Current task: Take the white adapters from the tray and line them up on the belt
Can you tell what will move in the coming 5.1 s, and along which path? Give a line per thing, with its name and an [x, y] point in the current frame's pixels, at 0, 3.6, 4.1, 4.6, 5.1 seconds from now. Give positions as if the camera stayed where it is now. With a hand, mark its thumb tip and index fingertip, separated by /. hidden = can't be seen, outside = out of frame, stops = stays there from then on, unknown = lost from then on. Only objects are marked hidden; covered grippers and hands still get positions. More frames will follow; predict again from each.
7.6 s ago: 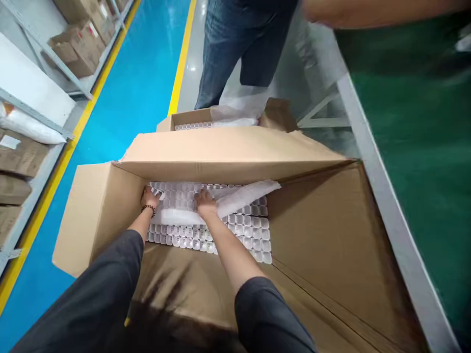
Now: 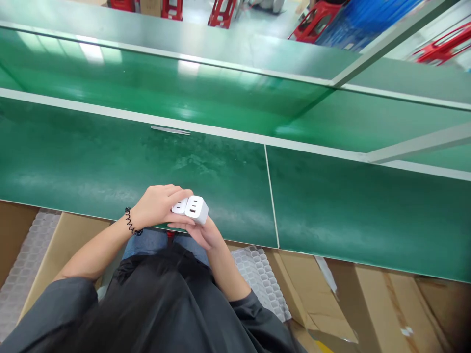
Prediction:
white adapter: [179, 206] hidden [169, 168] stops
white adapter: [196, 208] hidden [181, 168] stops
white adapter: hidden hidden [301, 272] [231, 214] [227, 195]
white adapter: hidden [296, 302] [330, 295] [250, 219] [246, 200]
right hand: [190, 212]/[180, 200] [317, 305]/[307, 294] [316, 257]/[272, 213] [244, 213]/[229, 199] [244, 198]/[235, 190]

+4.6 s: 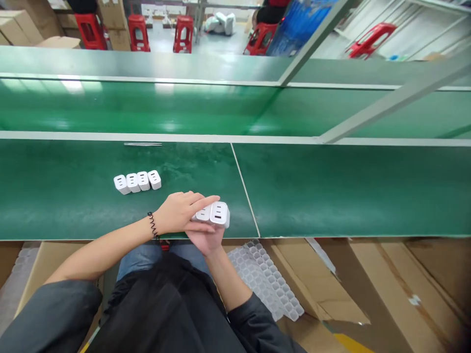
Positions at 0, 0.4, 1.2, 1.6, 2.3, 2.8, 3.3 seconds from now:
white adapter: hidden hidden [172, 190] [172, 190] [182, 195] [180, 193] [179, 193]
white adapter: [203, 213] [200, 196] [205, 198] [205, 198] [215, 198] stops
white adapter: [219, 214] [216, 197] [235, 206] [220, 203] [202, 198] stops
left hand: [214, 234]/[217, 198] [208, 205]/[206, 186] [173, 204]/[175, 174] [174, 200]/[180, 174] [192, 199]/[198, 179] [189, 197]/[194, 176] [185, 199]/[191, 176]
right hand: [213, 209]/[200, 200] [213, 196]/[206, 190] [225, 208]/[231, 191] [217, 210]/[219, 190] [200, 203]/[200, 175] [196, 204]/[201, 190] [203, 207]/[199, 184]

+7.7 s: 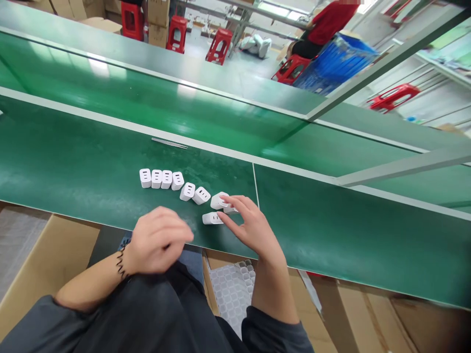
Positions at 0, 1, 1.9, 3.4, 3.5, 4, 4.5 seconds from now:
white adapter: [146, 177] [146, 177] [136, 175] stops
white adapter: [156, 178] [156, 178] [147, 173] stops
white adapter: [166, 179] hidden [153, 171] hidden hidden hidden hidden
white adapter: [188, 191] [188, 191] [182, 181] stops
white adapter: [202, 195] [202, 195] [191, 179] stops
white adapter: [212, 218] [212, 218] [203, 176] [201, 182] stops
white adapter: [230, 208] [236, 204] hidden [221, 187] stops
white adapter: [219, 201] [223, 195] [209, 184] stops
left hand: [185, 227]/[194, 228] [193, 204]/[200, 179] [192, 191]/[189, 172] [188, 189]/[190, 171] [189, 189]/[189, 172] [187, 189]/[191, 172] [184, 189]/[190, 171]
right hand: [219, 212]/[217, 198] [217, 205]/[224, 183] [199, 191]/[200, 175] [216, 197]/[213, 171] [216, 197]/[213, 172] [217, 196]/[211, 177] [220, 197]/[214, 177]

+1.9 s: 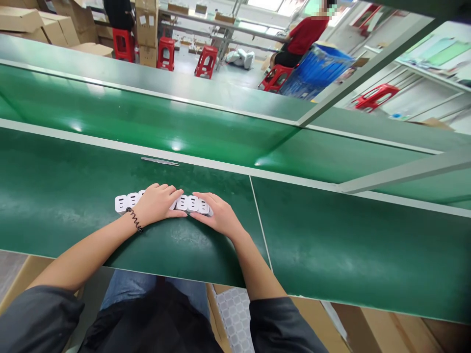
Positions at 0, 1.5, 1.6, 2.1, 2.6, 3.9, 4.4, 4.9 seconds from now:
white adapter: hidden [215, 210] [215, 211] [215, 212] [216, 213] [220, 183] [209, 180] [209, 180]
white adapter: [203, 206] [205, 206] [205, 207] [205, 208] [205, 209] [209, 177] [200, 176] [200, 176]
left hand: [185, 215]/[181, 193] [181, 213]/[181, 193] [181, 213]/[181, 193] [179, 213]/[182, 193] [176, 212]/[181, 192] [179, 216]/[183, 193] [168, 216]/[182, 195] [168, 211]/[175, 194]
right hand: [193, 214]/[192, 196] [212, 221]/[206, 192] [212, 221]/[206, 192] [213, 219]/[205, 198] [216, 220]/[208, 198] [204, 185]/[208, 173] [194, 206]/[195, 183] [174, 210]/[175, 193]

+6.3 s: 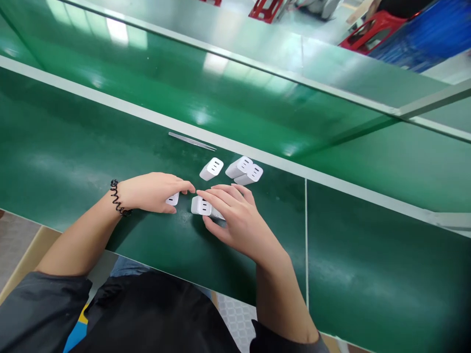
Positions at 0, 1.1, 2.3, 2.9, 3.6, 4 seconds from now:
white adapter: hidden hidden [158, 191] [187, 203] [188, 199] [188, 199]
white adapter: [172, 199] [171, 195] [170, 196] [204, 203] stops
white adapter: [201, 206] [204, 205] [218, 167] stops
left hand: [173, 208]/[191, 193] [165, 207]/[180, 186] [153, 208]/[170, 183] [186, 215]/[190, 196] [187, 211]/[201, 194] [187, 212]/[200, 196]
right hand: [208, 210]/[197, 194] [205, 216]/[207, 191] [173, 203]/[171, 178] [202, 208]/[200, 196] [205, 213]/[207, 193] [206, 211]/[206, 195]

